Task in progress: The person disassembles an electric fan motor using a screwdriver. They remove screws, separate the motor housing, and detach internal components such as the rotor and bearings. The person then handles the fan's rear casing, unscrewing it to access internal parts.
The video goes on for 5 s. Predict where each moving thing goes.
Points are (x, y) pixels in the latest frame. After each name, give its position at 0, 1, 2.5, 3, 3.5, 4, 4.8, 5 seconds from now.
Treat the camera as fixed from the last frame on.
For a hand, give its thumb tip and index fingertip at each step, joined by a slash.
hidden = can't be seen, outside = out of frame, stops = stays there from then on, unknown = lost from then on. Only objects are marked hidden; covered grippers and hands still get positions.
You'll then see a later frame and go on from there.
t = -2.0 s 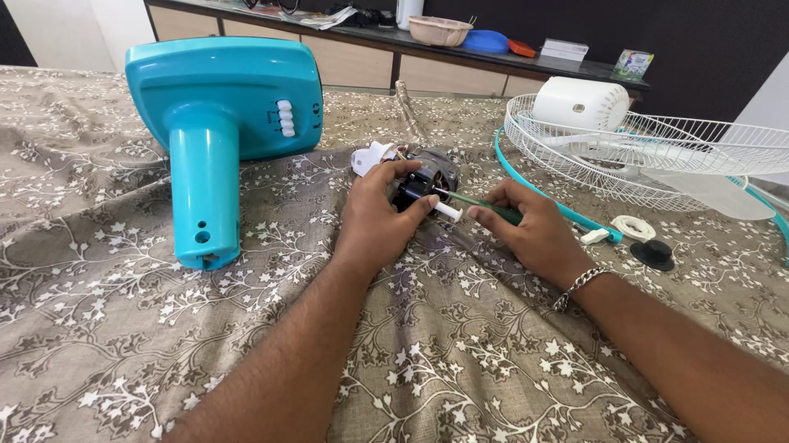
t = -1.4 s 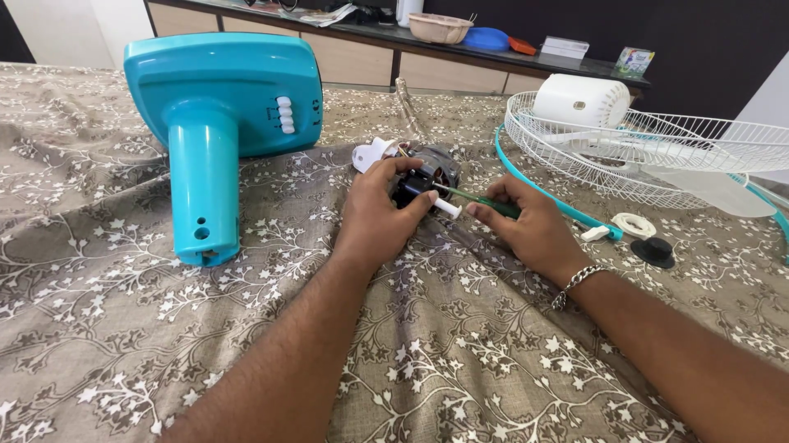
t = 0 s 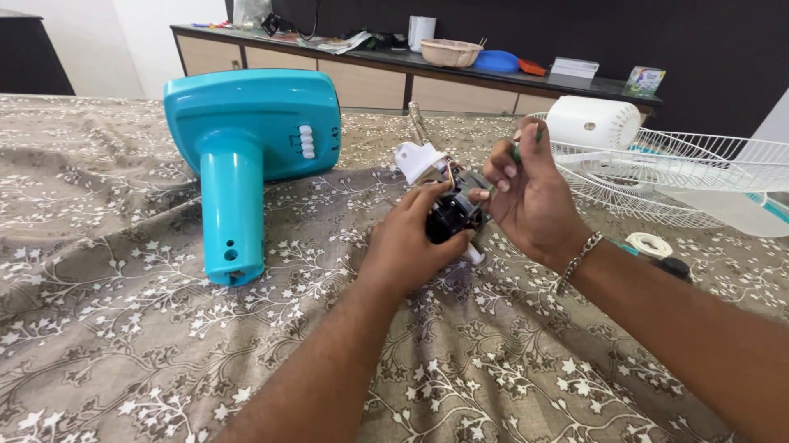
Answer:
grey fan motor with black gearbox and white bracket: (455, 203) (452, 208) (461, 208) (445, 199) (435, 194) stops
green-handled screwdriver: (510, 158) (492, 163) (513, 165) (507, 196) (478, 214) (474, 212) (460, 220) (464, 224)
left hand: (466, 243)/(446, 186) (468, 241)/(443, 189) (475, 248)/(452, 193) (466, 222)/(427, 191) (445, 204)/(414, 179) (418, 195)/(403, 183) (429, 201)/(408, 188) (421, 213)/(414, 206)
right hand: (536, 125)/(515, 137) (522, 125)/(493, 146) (523, 121)/(505, 148) (521, 196)/(528, 200) (490, 217)/(476, 223) (483, 214)/(472, 223) (472, 225)/(465, 231) (472, 218)/(473, 246)

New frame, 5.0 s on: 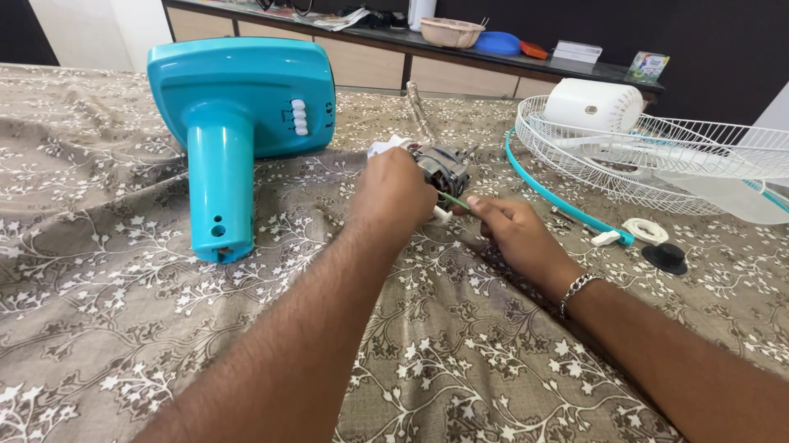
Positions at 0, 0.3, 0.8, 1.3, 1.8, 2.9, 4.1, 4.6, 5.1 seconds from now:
left hand: (419, 193)/(411, 185) (421, 199)/(423, 184) (433, 203)/(424, 186) (434, 205)/(423, 186) (429, 204)/(423, 186) (436, 209)/(420, 183) (424, 198)/(416, 180) (434, 200)/(425, 182) (431, 193)/(422, 180)
right hand: (471, 199)/(471, 229) (471, 216)/(462, 220) (475, 211)/(473, 216) (477, 209)/(473, 217) (476, 210)/(470, 223) (475, 214)/(477, 221) (491, 211)/(478, 227) (485, 209)/(477, 231) (492, 210)/(473, 226)

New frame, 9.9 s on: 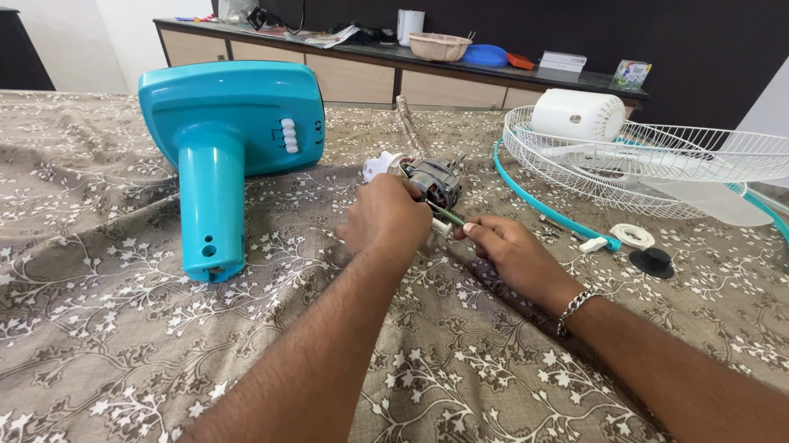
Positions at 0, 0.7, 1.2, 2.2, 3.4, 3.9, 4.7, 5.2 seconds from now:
green-handled screwdriver: (459, 220) (467, 223) (469, 221) (468, 228) (456, 219) (463, 220) (463, 226) (480, 222)
right hand: (471, 228)/(457, 241) (464, 225)/(470, 230) (478, 212)/(474, 251) (476, 217)/(473, 254) (467, 225)/(468, 234) (467, 228)/(467, 232) (477, 220)/(460, 236) (466, 229)/(478, 223)

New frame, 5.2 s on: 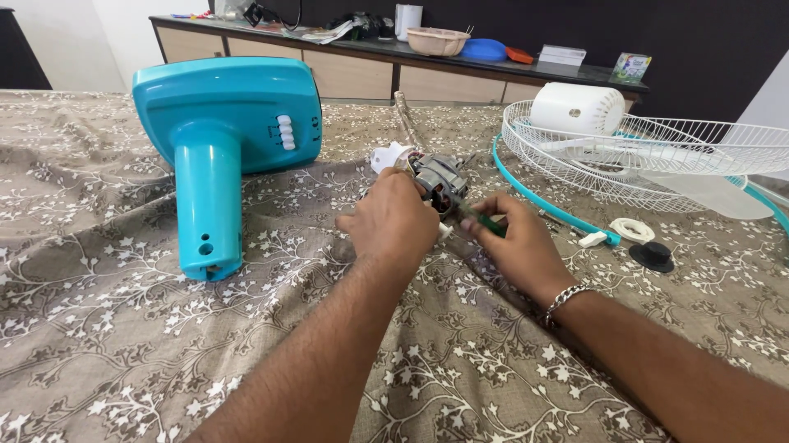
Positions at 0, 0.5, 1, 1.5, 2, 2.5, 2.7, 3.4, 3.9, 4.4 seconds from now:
green-handled screwdriver: (478, 219) (508, 191) (493, 198) (473, 199) (464, 210) (462, 213) (461, 208) (458, 219) (456, 212) (468, 221)
left hand: (419, 218)/(419, 200) (430, 209)/(403, 180) (430, 204)/(404, 188) (409, 189)/(399, 174) (415, 169)/(411, 161) (409, 184)/(405, 178) (413, 190)/(402, 182) (415, 199)/(402, 189) (417, 201)/(404, 187) (424, 207)/(409, 200)
right hand: (465, 226)/(476, 220) (489, 203)/(491, 209) (482, 204)/(473, 210) (481, 209)/(467, 209) (471, 220)/(466, 215) (474, 220)/(465, 218) (468, 224)/(463, 212) (468, 218)/(466, 238) (468, 216)/(465, 225) (460, 229)/(466, 222)

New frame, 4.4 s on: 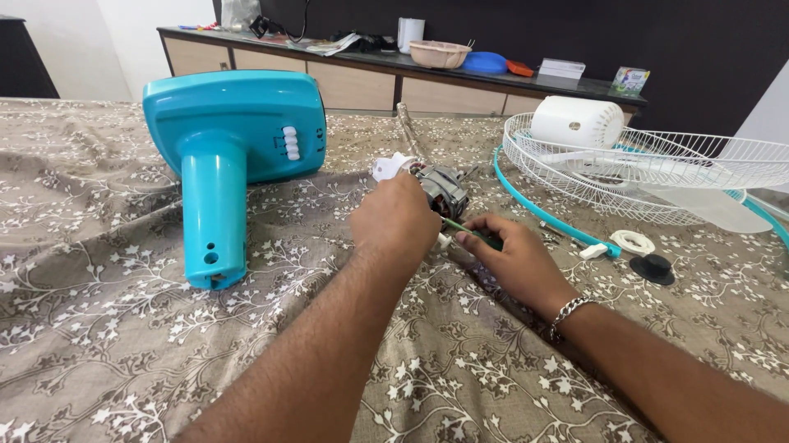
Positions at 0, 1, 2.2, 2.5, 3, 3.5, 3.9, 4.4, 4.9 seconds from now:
green-handled screwdriver: (470, 231) (465, 229) (465, 225) (455, 223) (466, 225) (460, 205) (457, 204) (461, 191) (455, 199)
left hand: (426, 218)/(411, 210) (421, 214)/(411, 211) (429, 217)/(411, 211) (421, 211)/(411, 208) (425, 215)/(410, 209) (422, 221)/(420, 207) (422, 224)/(416, 210) (423, 215)/(418, 211) (414, 203)/(406, 200)
right hand: (462, 239)/(468, 233) (464, 232)/(461, 233) (457, 229)/(457, 225) (460, 220)/(456, 220) (451, 231)/(454, 226) (437, 207)/(456, 236) (434, 212)/(449, 233) (437, 210)/(440, 216) (435, 205)/(442, 226)

